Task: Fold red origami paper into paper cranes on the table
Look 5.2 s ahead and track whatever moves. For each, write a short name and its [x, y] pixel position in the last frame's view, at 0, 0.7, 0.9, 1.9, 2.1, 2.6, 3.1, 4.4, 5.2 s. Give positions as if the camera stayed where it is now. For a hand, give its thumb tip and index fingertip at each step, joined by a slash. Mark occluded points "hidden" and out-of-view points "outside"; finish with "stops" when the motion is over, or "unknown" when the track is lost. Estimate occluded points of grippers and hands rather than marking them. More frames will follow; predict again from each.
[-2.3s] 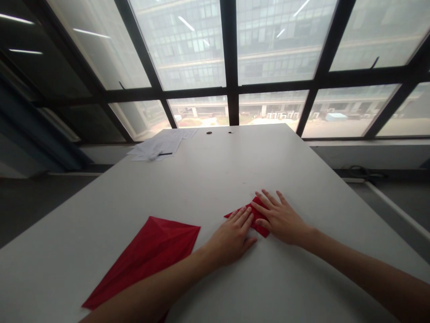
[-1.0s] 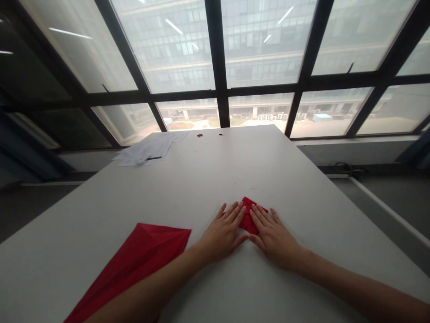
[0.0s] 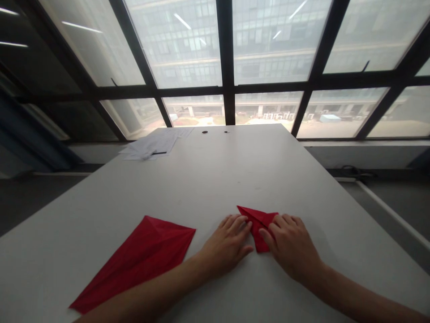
small red folded origami paper: [259, 228] [258, 250] [258, 250] [256, 226] [254, 223] [250, 223] [248, 223] [250, 220] [248, 218]
left hand: [252, 248]/[254, 224] [246, 235]/[252, 217] [247, 236]/[253, 217] [247, 235]/[252, 220] [247, 234]/[252, 218] [245, 232]/[252, 219] [237, 224]/[240, 220] [251, 256]/[254, 218] [242, 225]/[247, 223]
right hand: [262, 228]/[266, 230] [260, 232]/[248, 217] [261, 231]/[248, 218] [269, 220]/[254, 213] [272, 218]/[258, 217] [260, 224]/[253, 214] [260, 223]/[253, 214] [268, 219]/[255, 214] [256, 233]/[250, 215]

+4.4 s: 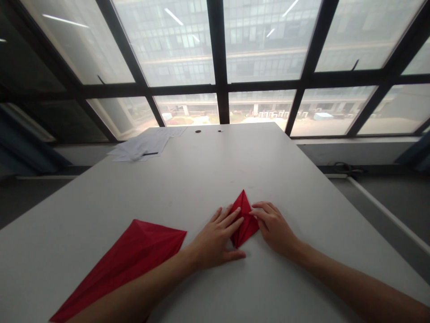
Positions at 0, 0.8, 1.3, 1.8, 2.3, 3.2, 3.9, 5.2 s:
small red folded origami paper: [243, 220] [241, 218] [242, 216] [240, 217] [243, 209] [247, 220] [249, 227] [249, 225]
left hand: [243, 256]/[246, 218] [235, 225]/[239, 223] [236, 232]/[248, 219] [234, 225]/[243, 218] [212, 207]/[228, 200] [241, 234]/[243, 224] [245, 253]/[254, 233] [244, 242]/[247, 217]
right hand: [261, 218]/[248, 214] [249, 233]/[242, 215] [253, 222]/[246, 220] [247, 240]/[242, 210] [257, 210]/[253, 207] [262, 224]/[252, 221] [265, 217]/[259, 212] [260, 242]/[248, 232]

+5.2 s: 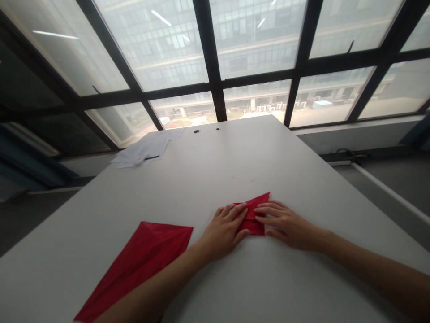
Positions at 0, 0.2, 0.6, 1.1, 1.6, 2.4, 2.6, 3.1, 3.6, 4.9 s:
small red folded origami paper: [253, 216] [252, 214] [254, 214] [254, 214] [252, 215] [256, 220] [256, 220] [255, 219] [255, 219] [253, 225]
left hand: [250, 233]/[251, 209] [250, 235]/[251, 208] [251, 240]/[254, 211] [250, 240]/[256, 213] [242, 222]/[242, 201] [247, 235]/[251, 217] [247, 241]/[250, 221] [247, 239]/[251, 223] [244, 232]/[249, 233] [246, 240]/[253, 216]
right hand: [266, 232]/[254, 223] [269, 230]/[256, 221] [267, 225]/[258, 219] [268, 229]/[253, 213] [266, 225]/[252, 216] [267, 210]/[260, 209] [266, 209]/[260, 207] [266, 209]/[261, 209] stops

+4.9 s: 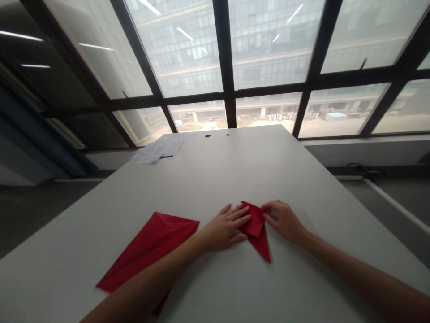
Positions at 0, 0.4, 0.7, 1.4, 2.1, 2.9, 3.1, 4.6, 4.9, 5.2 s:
left hand: [247, 239]/[255, 217] [247, 236]/[254, 219] [248, 231]/[251, 210] [246, 229]/[251, 214] [247, 230]/[255, 216] [246, 231]/[252, 214] [246, 229]/[251, 210] [241, 218]/[236, 212] [242, 218]/[243, 205] [248, 224]/[252, 211]
right hand: [265, 214]/[261, 211] [263, 220]/[257, 217] [262, 226]/[254, 227] [263, 227]/[257, 229] [263, 231]/[253, 227] [263, 232]/[253, 230] [262, 232]/[253, 229] [257, 231]/[255, 224] stops

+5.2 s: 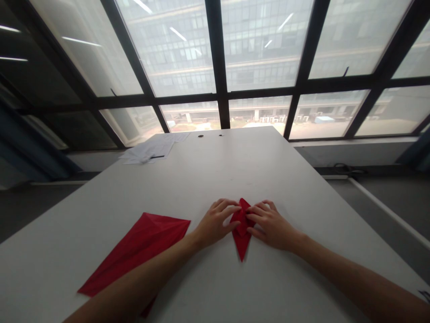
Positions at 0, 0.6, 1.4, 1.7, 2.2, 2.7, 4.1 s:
small red folded origami paper: [242, 225] [240, 224] [243, 229] [244, 231] [246, 233] stops
left hand: [239, 222]/[243, 209] [232, 217]/[235, 196] [236, 221]/[247, 216] [237, 223]/[248, 219] [240, 230]/[250, 224] [239, 247]/[250, 225] [236, 251]/[251, 232]
right hand: [248, 229]/[246, 222] [248, 233]/[241, 222] [249, 220]/[244, 207] [250, 217]/[246, 210] [252, 217]/[245, 210] [252, 217]/[245, 209] [252, 220]/[246, 207]

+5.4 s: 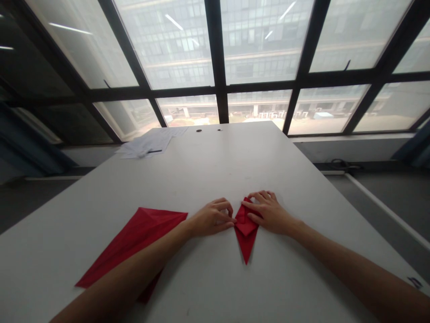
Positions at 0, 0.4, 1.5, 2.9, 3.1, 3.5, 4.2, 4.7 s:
small red folded origami paper: [246, 226] [245, 226] [247, 222] [261, 227] [259, 222] [257, 215] [253, 220] [252, 219]
left hand: [234, 226]/[235, 227] [234, 220]/[232, 219] [238, 222]/[238, 211] [236, 237]/[253, 222] [242, 238]/[256, 229] [237, 225]/[249, 229] [234, 222]/[242, 229] [240, 244]/[240, 235]
right hand: [250, 214]/[241, 205] [249, 213]/[242, 205] [254, 204]/[253, 203] [262, 212]/[257, 216] [265, 213]/[260, 214] [268, 205]/[265, 205] [273, 217]/[253, 228] [264, 235]/[249, 227]

